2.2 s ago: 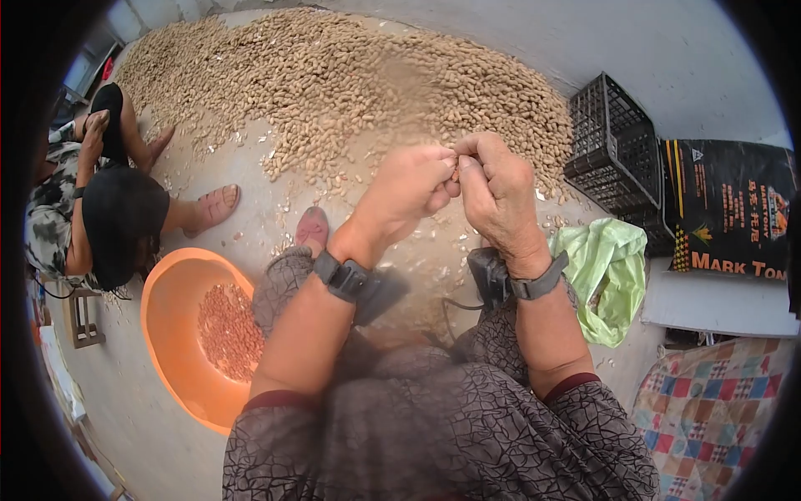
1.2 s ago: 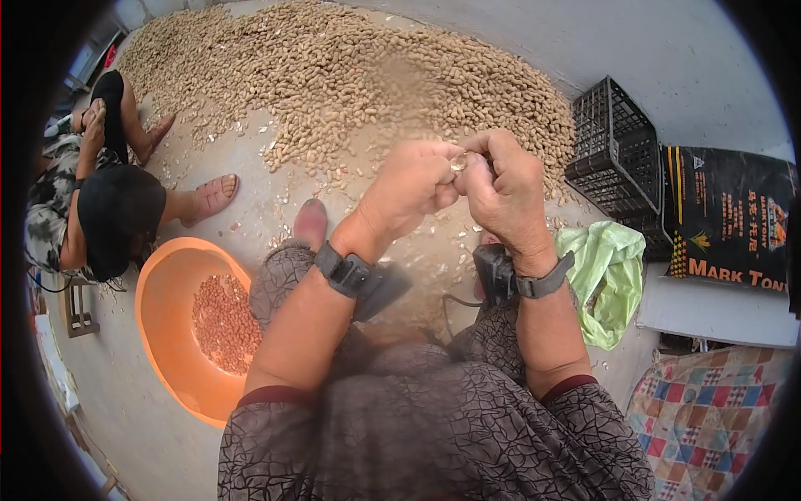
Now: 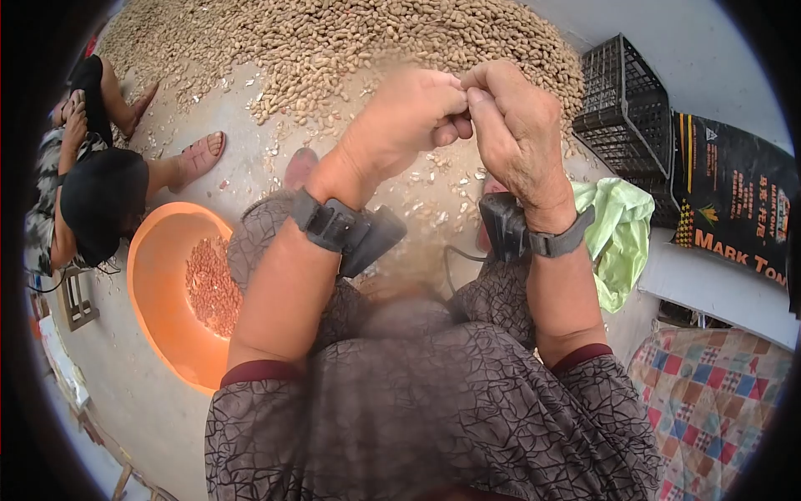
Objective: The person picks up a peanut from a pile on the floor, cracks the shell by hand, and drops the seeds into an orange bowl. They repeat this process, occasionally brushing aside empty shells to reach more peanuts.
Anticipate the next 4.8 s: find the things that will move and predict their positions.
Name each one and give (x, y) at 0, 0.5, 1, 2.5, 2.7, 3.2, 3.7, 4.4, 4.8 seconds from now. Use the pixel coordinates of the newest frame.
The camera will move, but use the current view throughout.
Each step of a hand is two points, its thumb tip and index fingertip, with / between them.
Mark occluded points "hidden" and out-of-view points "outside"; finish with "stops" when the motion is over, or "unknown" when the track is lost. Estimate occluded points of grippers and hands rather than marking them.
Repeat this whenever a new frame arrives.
peanut pod: (464, 90) (467, 94) (476, 108) (465, 99) (465, 98) hidden hidden hidden hidden
peanut pod: hidden hidden hidden hidden hidden hidden hidden (480, 78) (478, 98)
left hand: (472, 97)/(479, 109) (475, 104)/(487, 118) (473, 111)/(490, 110) (459, 114)/(487, 104) (456, 107)/(481, 100) (441, 62)/(460, 83) (496, 134)/(508, 132) (462, 71)/(475, 89) (471, 85)/(480, 96)
right hand: (478, 90)/(475, 92) (481, 94)/(478, 99) (497, 96)/(482, 92) (484, 96)/(471, 91) (482, 100)/(479, 91) (514, 69)/(486, 104) (496, 55)/(462, 101) (481, 80)/(483, 82) (473, 101)/(488, 97)

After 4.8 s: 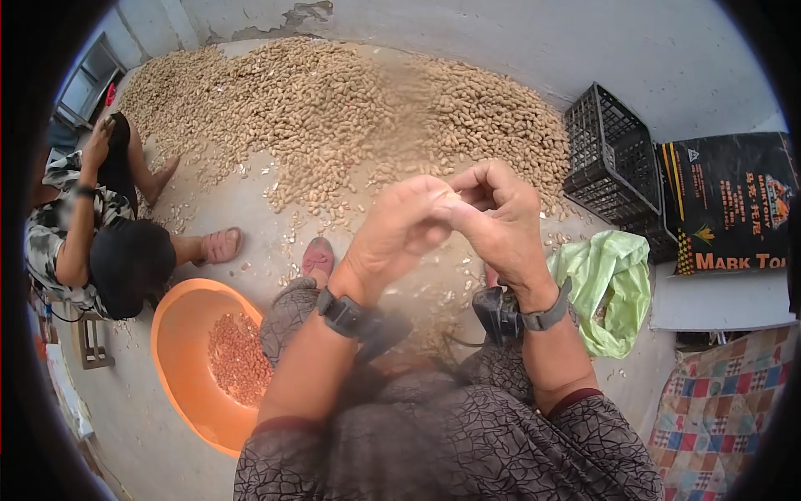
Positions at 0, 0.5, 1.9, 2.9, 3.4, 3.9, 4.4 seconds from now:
peanut pod: (449, 198) (461, 193) (459, 180) (464, 168) (465, 163) (465, 157) (466, 152)
left hand: (442, 190)/(451, 196) (448, 182)/(465, 185) (439, 162)/(477, 181) (447, 158)/(469, 185) (434, 145)/(466, 175) (437, 142)/(457, 158) (449, 145)/(468, 148)
right hand: (445, 202)/(458, 195) (433, 200)/(433, 182) (445, 184)/(430, 182) (456, 171)/(447, 181) (450, 154)/(431, 156) (454, 149)/(433, 161) (466, 164)/(459, 161)

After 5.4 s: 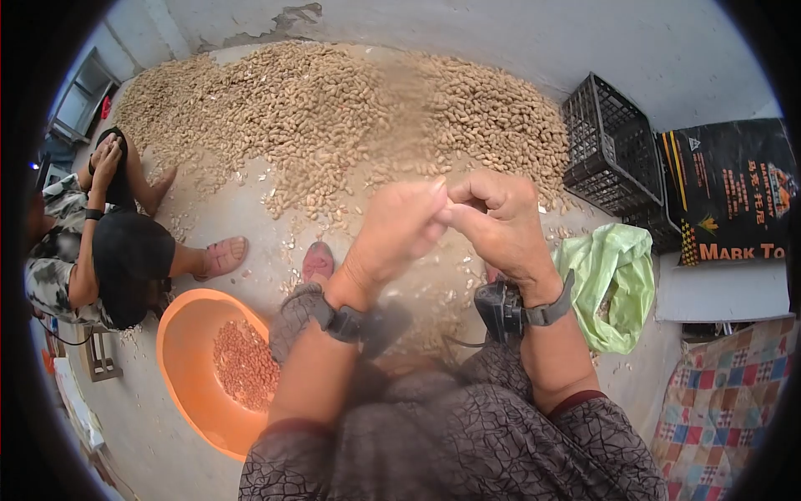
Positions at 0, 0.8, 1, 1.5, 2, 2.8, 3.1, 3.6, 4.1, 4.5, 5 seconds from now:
left hand: (442, 186)/(447, 220) (411, 169)/(430, 194) (414, 169)/(432, 192) (425, 180)/(438, 199) (429, 188)/(445, 201) (429, 192)/(442, 200) (430, 197)/(446, 198) (418, 186)/(437, 200) (278, 169)/(294, 180) (196, 277)/(204, 284) (202, 269)/(214, 268)
right hand: (448, 210)/(453, 205) (438, 195)/(436, 187) (438, 190)/(433, 178) (451, 190)/(444, 189) (443, 197)/(440, 188) (448, 191)/(441, 190) (445, 193)/(439, 191) (448, 187)/(443, 190) (482, 249)/(485, 252) (481, 262)/(488, 262) (475, 246)/(483, 248)

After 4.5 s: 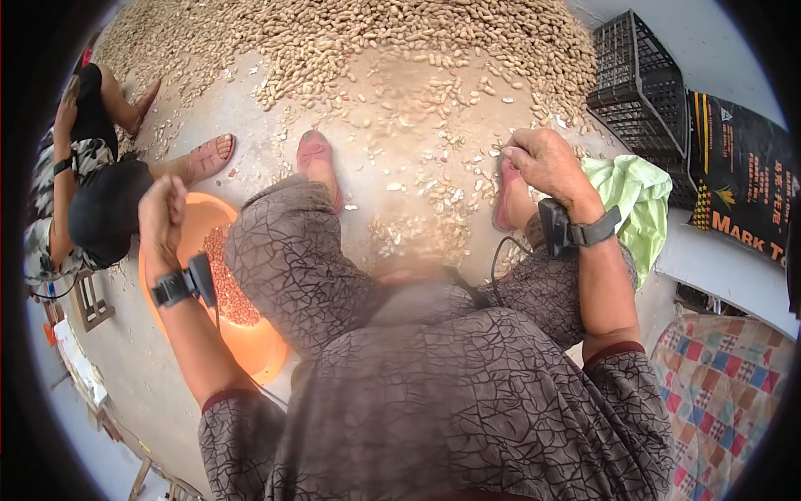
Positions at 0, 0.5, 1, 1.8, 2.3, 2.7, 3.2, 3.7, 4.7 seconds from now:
left hand: (168, 176)/(177, 182) (168, 158)/(184, 156) outside (360, 11)/(377, 40) (360, 26)/(401, 34) (371, 31)/(418, 32) (378, 43)/(411, 41) (363, 30)/(407, 32) (363, 57)/(404, 48)
right hand: (510, 151)/(517, 155) (499, 138)/(506, 142) (472, 137)/(472, 139) (450, 145)/(455, 146) (449, 144)/(457, 142) (475, 150)/(471, 150) (451, 132)/(454, 135) (445, 138)/(452, 139) (413, 136)/(421, 131)

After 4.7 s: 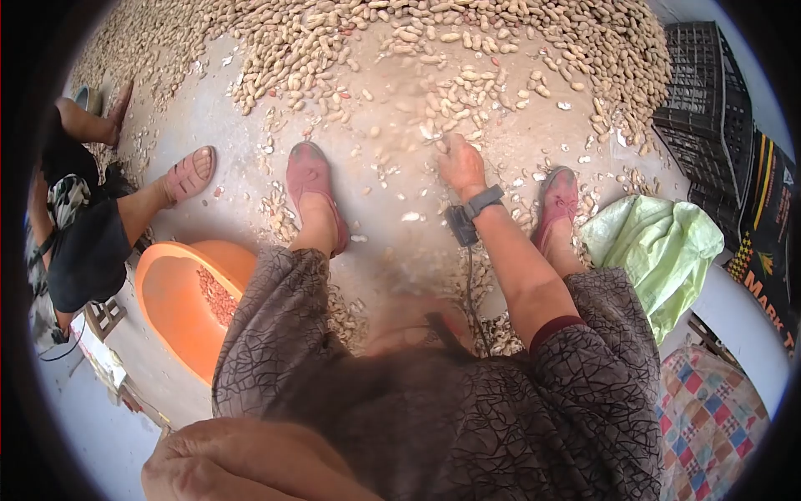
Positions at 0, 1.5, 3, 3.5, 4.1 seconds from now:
right hand: (438, 154)/(448, 146) (455, 156)/(453, 161) (404, 174)/(407, 174) (377, 176)/(379, 168) (450, 154)/(446, 158)

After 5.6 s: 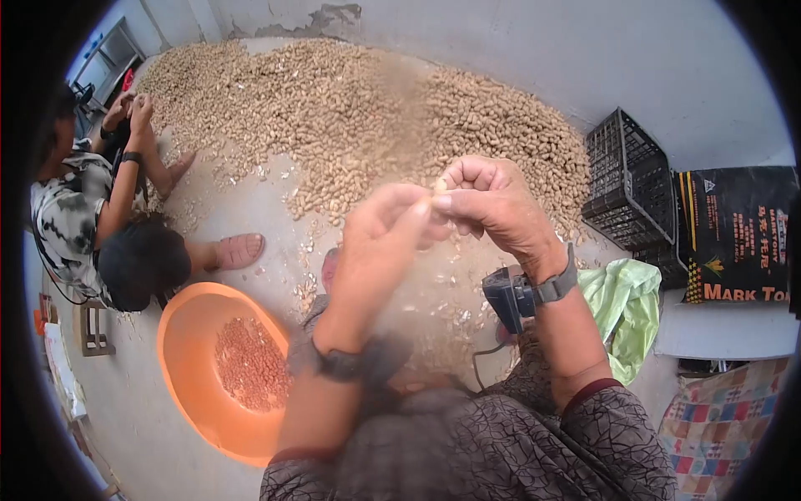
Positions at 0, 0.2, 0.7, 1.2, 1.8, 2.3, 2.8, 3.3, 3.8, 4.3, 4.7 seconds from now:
peanut pod: (439, 187) (459, 207) (508, 223) (509, 220) (510, 216) (520, 221) (499, 199) (498, 202) (497, 205) (496, 208) hidden
left hand: (426, 202)/(434, 198) (446, 222)/(455, 214) (499, 241)/(516, 217) (512, 255)/(528, 225) (513, 244)/(526, 212) (519, 241)/(531, 238) (496, 203)/(509, 190) (492, 204)/(506, 189) (473, 193)/(498, 189) (483, 196)/(492, 206) (481, 203)/(486, 210)
right hand: (442, 197)/(445, 201) (459, 222)/(467, 219) (501, 232)/(484, 224) (504, 235)/(490, 240) (498, 223)/(490, 229) (511, 222)/(505, 243) (520, 200)/(513, 222) (506, 198)/(501, 212) (504, 202)/(495, 213) (514, 192)/(502, 205) (490, 213)/(500, 220)

